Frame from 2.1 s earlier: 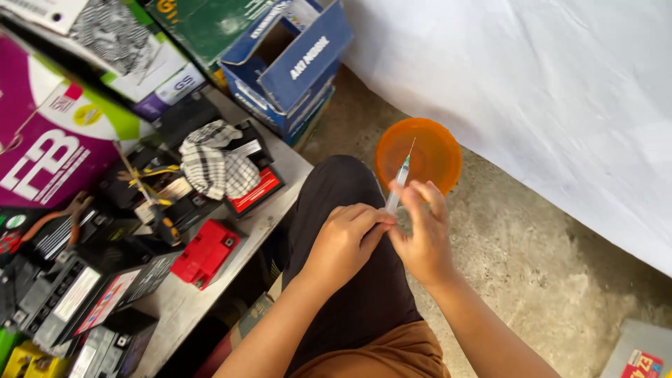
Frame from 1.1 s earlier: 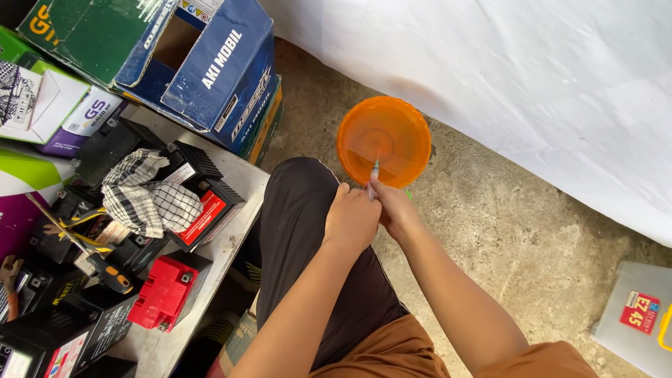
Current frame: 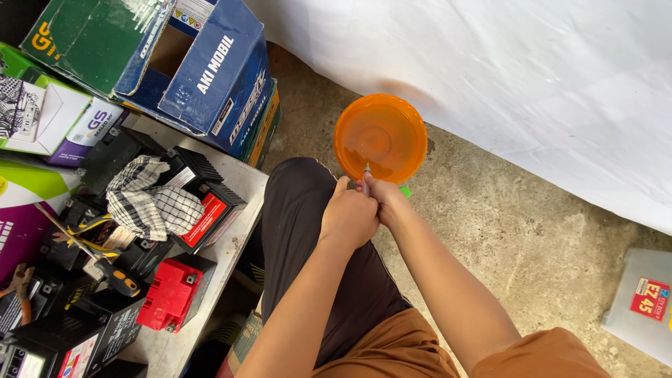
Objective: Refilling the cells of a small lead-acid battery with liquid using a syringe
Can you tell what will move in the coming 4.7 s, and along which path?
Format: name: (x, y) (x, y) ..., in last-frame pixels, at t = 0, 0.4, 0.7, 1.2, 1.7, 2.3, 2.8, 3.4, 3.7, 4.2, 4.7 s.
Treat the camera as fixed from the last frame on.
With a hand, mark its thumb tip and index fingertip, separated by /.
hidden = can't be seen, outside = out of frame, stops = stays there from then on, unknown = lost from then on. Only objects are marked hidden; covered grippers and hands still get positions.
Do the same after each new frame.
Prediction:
right hand: (370, 171)/(359, 181) (372, 169)/(362, 180) (372, 168)/(364, 179) (371, 166)/(364, 178) (371, 161)/(362, 173) (371, 155)/(361, 168) (372, 154)/(362, 167) (375, 154)/(364, 167) stops

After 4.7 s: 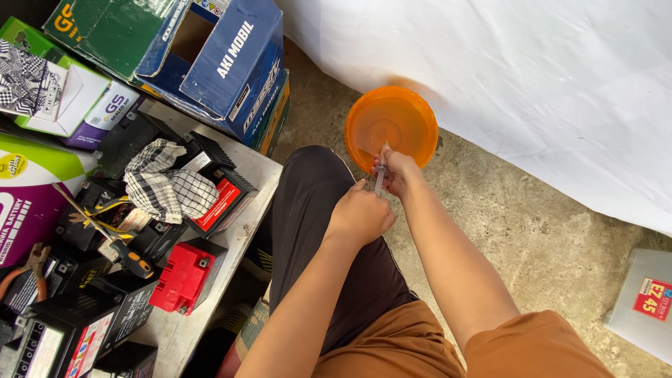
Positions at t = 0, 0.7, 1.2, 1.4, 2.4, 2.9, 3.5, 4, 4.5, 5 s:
clear plastic syringe with green needle hub: (381, 169) (383, 169) (382, 169) (382, 170) (384, 171) (384, 172) (388, 172) (332, 239) outside outside
left hand: (386, 209)/(371, 218) (387, 209)/(372, 218) (385, 209)/(373, 218) (386, 210)/(373, 218) (388, 210)/(374, 219) (388, 211)/(375, 221) (380, 219)/(376, 221) (306, 303)/(294, 271) outside outside
right hand: (390, 144)/(379, 156) (392, 145)/(380, 157) (391, 144)/(379, 157) (391, 144)/(379, 157) (391, 146)/(379, 158) (392, 147)/(381, 159) (397, 145)/(386, 159) (333, 210)/(320, 211) outside/(187, 356) outside

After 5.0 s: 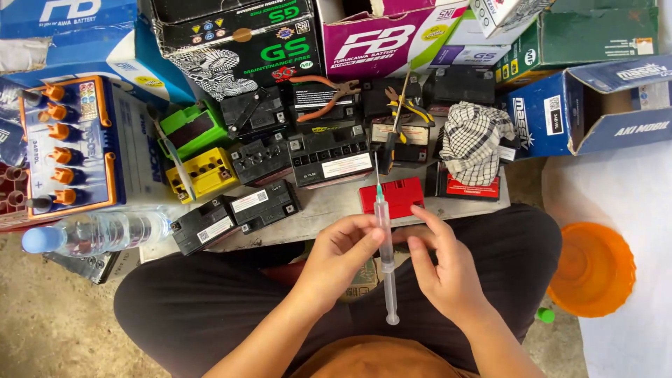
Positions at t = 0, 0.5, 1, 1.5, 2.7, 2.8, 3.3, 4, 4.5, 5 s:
clear plastic syringe with green needle hub: (387, 262) (375, 246) (480, 153) (405, 107) (359, 96) (359, 96) (355, 97) (356, 108) (350, 110) (350, 108)
left hand: (379, 238)/(385, 225) (356, 220)/(366, 211) (328, 257)/(332, 241) (287, 209)/(267, 174) (329, 174)/(291, 117) stops
right hand: (409, 245)/(414, 208) (373, 249)/(370, 244) (450, 166)/(480, 134) (381, 130)/(398, 92) (346, 120)/(434, 27) (348, 121)/(438, 30) (346, 122)/(408, 35) (341, 133)/(405, 56) (337, 134)/(389, 65) (336, 130)/(387, 67)

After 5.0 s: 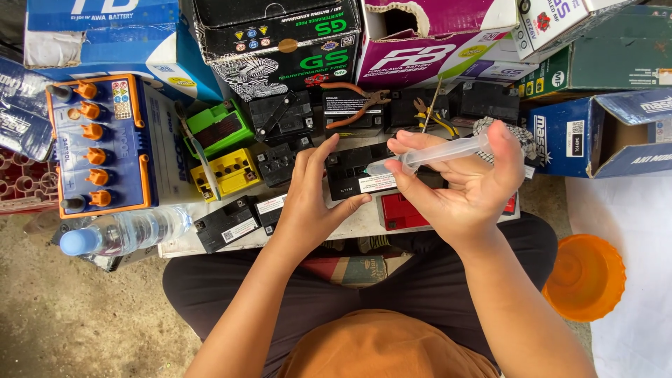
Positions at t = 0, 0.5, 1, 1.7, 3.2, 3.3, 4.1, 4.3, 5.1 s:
right hand: (393, 168)/(485, 133) (396, 163)/(490, 132) (396, 162)/(488, 137) (397, 162)/(488, 140) (395, 162)/(479, 142) (395, 162)/(477, 143) (395, 163)/(473, 143) (395, 165)/(469, 143) (391, 159)/(469, 135)

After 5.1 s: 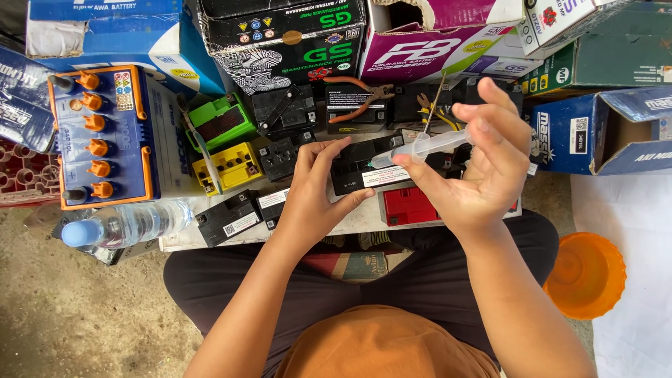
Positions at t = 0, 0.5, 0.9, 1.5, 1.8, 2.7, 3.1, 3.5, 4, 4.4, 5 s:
right hand: (397, 154)/(477, 129) (396, 152)/(473, 129) (400, 148)/(470, 127) (402, 147)/(467, 125) (401, 147)/(466, 125) (403, 147)/(463, 127) (402, 148)/(459, 128) (402, 149)/(454, 130) (402, 149)/(452, 133) stops

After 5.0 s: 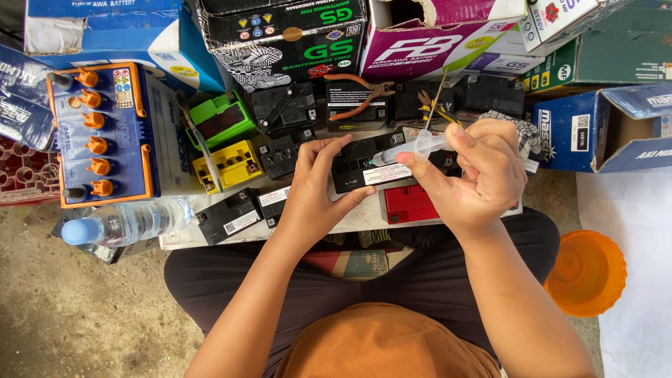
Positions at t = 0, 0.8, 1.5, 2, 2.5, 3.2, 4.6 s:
clear plastic syringe with green needle hub: (421, 145) (414, 128) (430, 83) (407, 85) (388, 95) (386, 93) (378, 89)
right hand: (403, 148)/(451, 133) (415, 133)/(457, 84) (467, 57)/(457, 33) (439, 50)/(403, 55) (408, 53)/(373, 72) (407, 44)/(375, 77) (392, 47)/(363, 90)

